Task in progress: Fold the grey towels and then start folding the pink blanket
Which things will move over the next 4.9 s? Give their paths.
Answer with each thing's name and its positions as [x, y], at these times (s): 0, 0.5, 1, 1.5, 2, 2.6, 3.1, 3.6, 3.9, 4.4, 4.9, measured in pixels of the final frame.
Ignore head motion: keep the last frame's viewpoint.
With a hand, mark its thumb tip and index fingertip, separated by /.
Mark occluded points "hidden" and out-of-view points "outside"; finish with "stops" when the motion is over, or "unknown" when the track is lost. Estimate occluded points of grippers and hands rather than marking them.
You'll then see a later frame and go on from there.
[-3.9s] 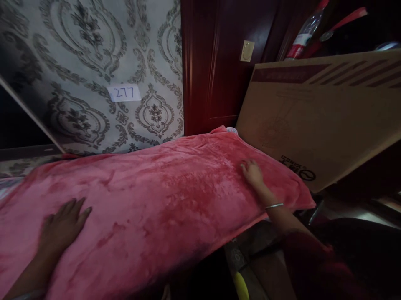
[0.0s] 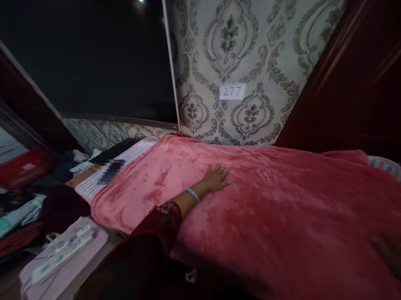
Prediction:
left hand: [229, 183]/[228, 172] [168, 175]/[168, 167] [155, 169]/[151, 162] [156, 168]/[152, 161] [179, 174]/[180, 165] [186, 179]/[188, 170] [185, 179]/[188, 170] [183, 176]/[187, 170] stops

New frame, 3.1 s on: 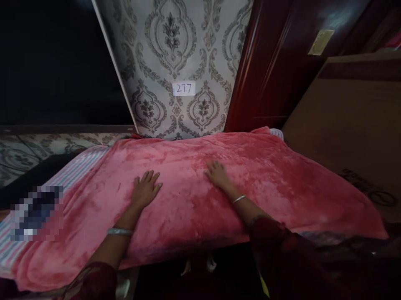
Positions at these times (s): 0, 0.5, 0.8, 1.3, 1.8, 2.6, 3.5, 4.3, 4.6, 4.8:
left hand: [160, 183]/[159, 174] [156, 181]/[158, 174] [155, 181]/[158, 173] [155, 179]/[157, 172] [156, 179]/[158, 172] [203, 180]/[199, 169] [156, 180]/[149, 171] [192, 172]/[191, 164] stops
right hand: [205, 172]/[207, 164] [174, 189]/[173, 176] [163, 215]/[157, 199] [193, 219]/[184, 201] [226, 183]/[223, 171] [216, 176]/[215, 167] [216, 177]/[215, 169] [225, 164]/[223, 158] [276, 165]/[277, 162] [308, 178]/[312, 178]

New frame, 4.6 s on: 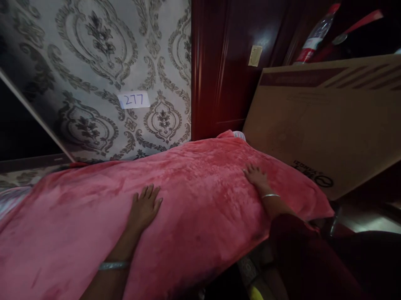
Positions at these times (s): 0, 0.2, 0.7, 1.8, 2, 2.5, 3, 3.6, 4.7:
pink plush blanket: [172, 208] [172, 208] [172, 208] [168, 218] [169, 219] [166, 219] [164, 219] [167, 223] [165, 223]
left hand: [159, 199]/[158, 188] [159, 199]/[159, 188] [159, 201]/[160, 193] [114, 220]/[116, 221] [112, 217]/[115, 218] [107, 213]/[112, 214] [107, 218]/[117, 210] [110, 223]/[117, 218] outside
right hand: [244, 170]/[245, 166] [272, 177]/[275, 175] [193, 190]/[191, 180] [176, 197]/[174, 197] [177, 195]/[175, 198] [178, 192]/[176, 195] [179, 194]/[175, 196] [175, 201]/[176, 202] [175, 198]/[175, 199]

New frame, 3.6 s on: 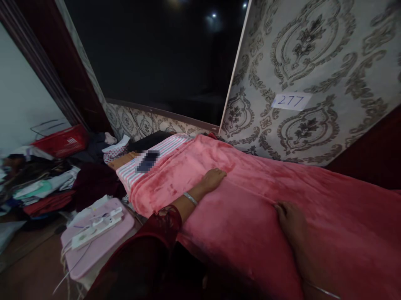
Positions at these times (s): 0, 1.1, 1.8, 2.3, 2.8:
pink plush blanket: [254, 212] [254, 211] [249, 206] [255, 198] [252, 201]
left hand: [220, 176]/[223, 177] [172, 150]/[175, 148] [239, 181]/[238, 183] [236, 170]/[234, 172] [235, 170]/[233, 172]
right hand: [275, 204]/[272, 205] [275, 202]/[272, 202] [276, 193]/[273, 194] [327, 211]/[316, 201] [369, 239]/[355, 231]

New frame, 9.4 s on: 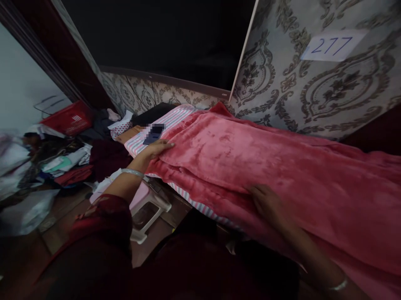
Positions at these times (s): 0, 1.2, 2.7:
pink plush blanket: [276, 175] [282, 181] [286, 187]
right hand: [254, 193]/[243, 188] [269, 195]/[260, 189] [293, 218]/[280, 207]

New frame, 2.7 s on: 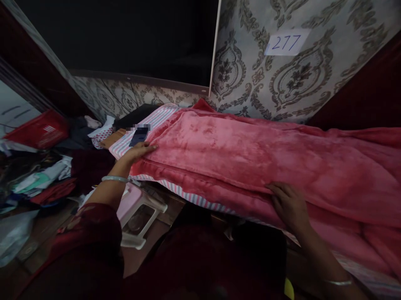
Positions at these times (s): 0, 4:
pink plush blanket: [263, 167] [206, 151]
left hand: [159, 147]/[151, 148] [152, 158]/[152, 153]
right hand: [272, 193]/[262, 186] [184, 118]/[188, 119]

